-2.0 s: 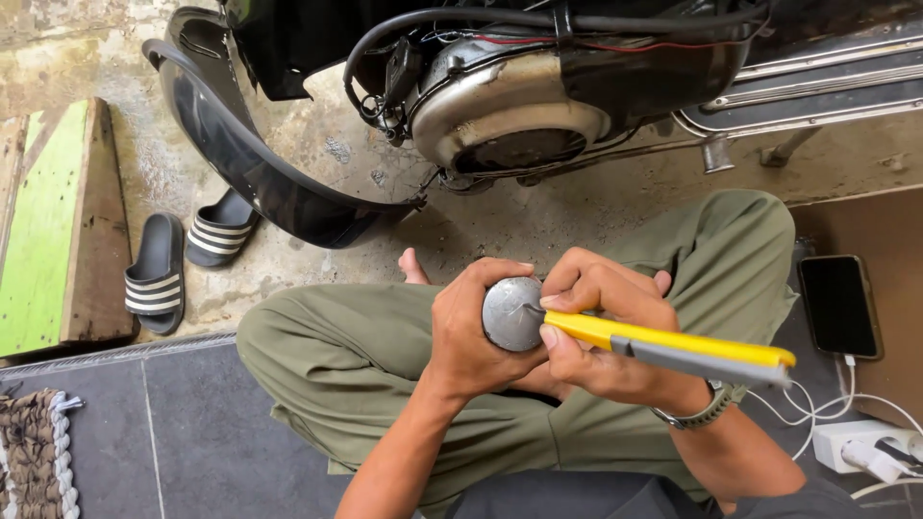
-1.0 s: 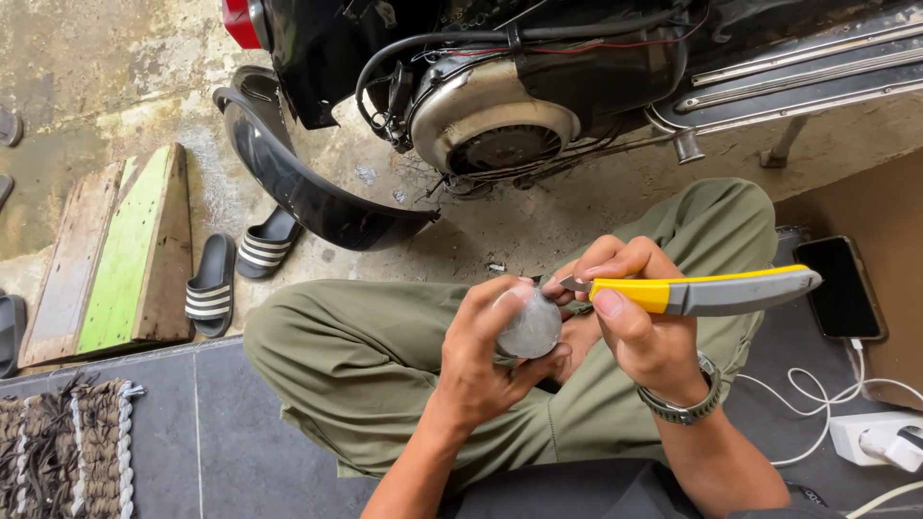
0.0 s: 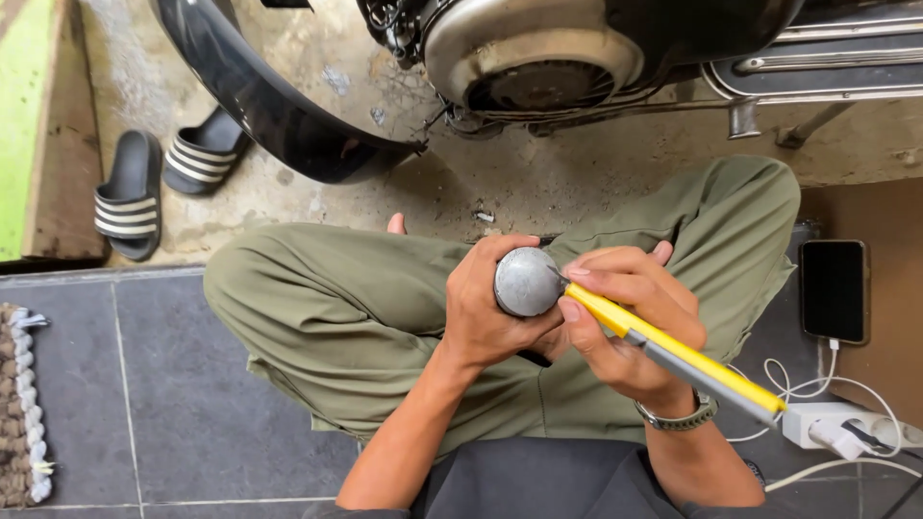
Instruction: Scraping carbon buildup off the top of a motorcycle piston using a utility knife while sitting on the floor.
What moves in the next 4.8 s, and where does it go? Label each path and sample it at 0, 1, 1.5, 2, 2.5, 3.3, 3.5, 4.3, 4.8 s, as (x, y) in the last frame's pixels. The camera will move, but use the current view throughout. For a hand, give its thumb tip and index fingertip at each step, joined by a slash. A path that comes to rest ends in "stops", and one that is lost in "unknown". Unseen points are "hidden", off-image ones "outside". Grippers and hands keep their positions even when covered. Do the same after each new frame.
gray metal piston: (528, 281) (514, 276) (513, 274) stops
yellow and gray utility knife: (666, 350) (628, 312) (633, 289) (624, 290) (615, 296) (603, 302) (602, 303) (615, 297) (612, 305)
left hand: (566, 291)/(533, 244) (553, 283)/(513, 241) (552, 283)/(513, 239) (551, 281)/(511, 240) (552, 278)/(509, 236) (547, 281)/(506, 237) (548, 280)/(507, 235) (548, 273)/(505, 232) (545, 271)/(504, 232)
right hand: (564, 301)/(575, 279) (548, 293)/(558, 270) (539, 283)/(549, 265) (532, 273)/(540, 258) (527, 271)/(536, 259) (516, 275)/(524, 267) (517, 271)/(523, 266) (535, 270)/(534, 259) (529, 276)/(551, 275)

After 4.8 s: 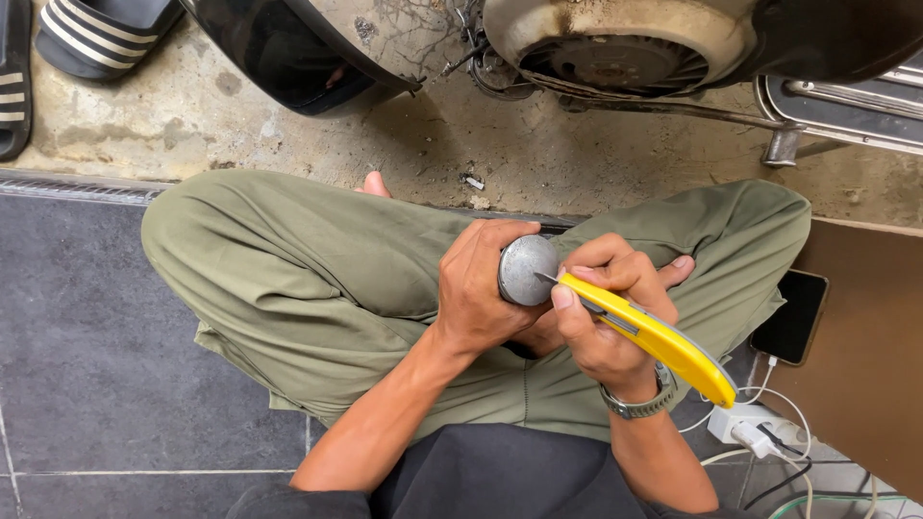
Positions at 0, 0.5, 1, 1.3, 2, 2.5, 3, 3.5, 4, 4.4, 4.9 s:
yellow and gray utility knife: (650, 330) (646, 336) (645, 337) (649, 337) (652, 335) (656, 336) (653, 345) (649, 349) stops

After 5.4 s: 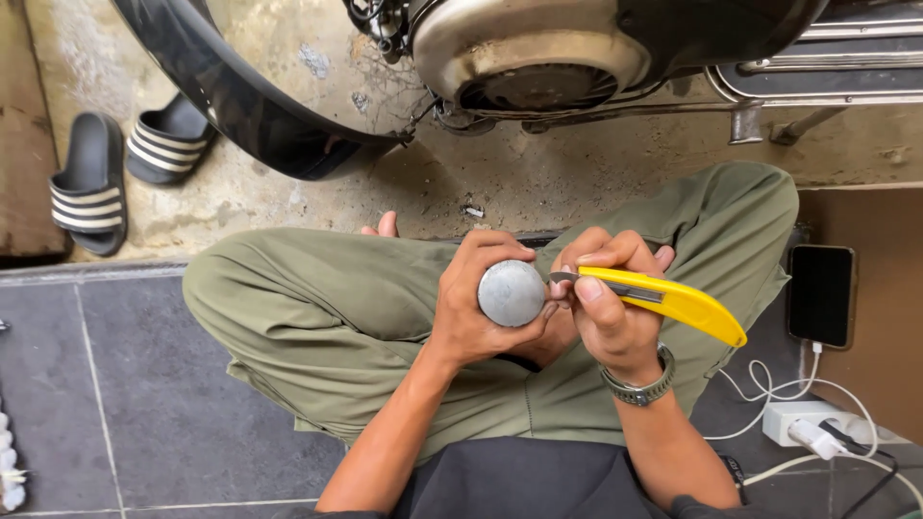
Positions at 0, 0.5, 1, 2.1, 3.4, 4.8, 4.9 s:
gray metal piston: (511, 293) (516, 282) (525, 260) (515, 268) (498, 267) stops
yellow and gray utility knife: (660, 294) (654, 286) (655, 272) (637, 291) (610, 289) (603, 302) (602, 299)
left hand: (550, 300)/(527, 253) (551, 300)/(526, 243) (556, 283)/(526, 237) (553, 284)/(526, 233) (534, 277)/(510, 234) stops
right hand: (583, 279)/(592, 266) (572, 276)/(585, 258) (585, 257)/(590, 247) (557, 276)/(572, 262) (536, 266)/(548, 258) (532, 273)/(541, 267) (532, 273)/(541, 267)

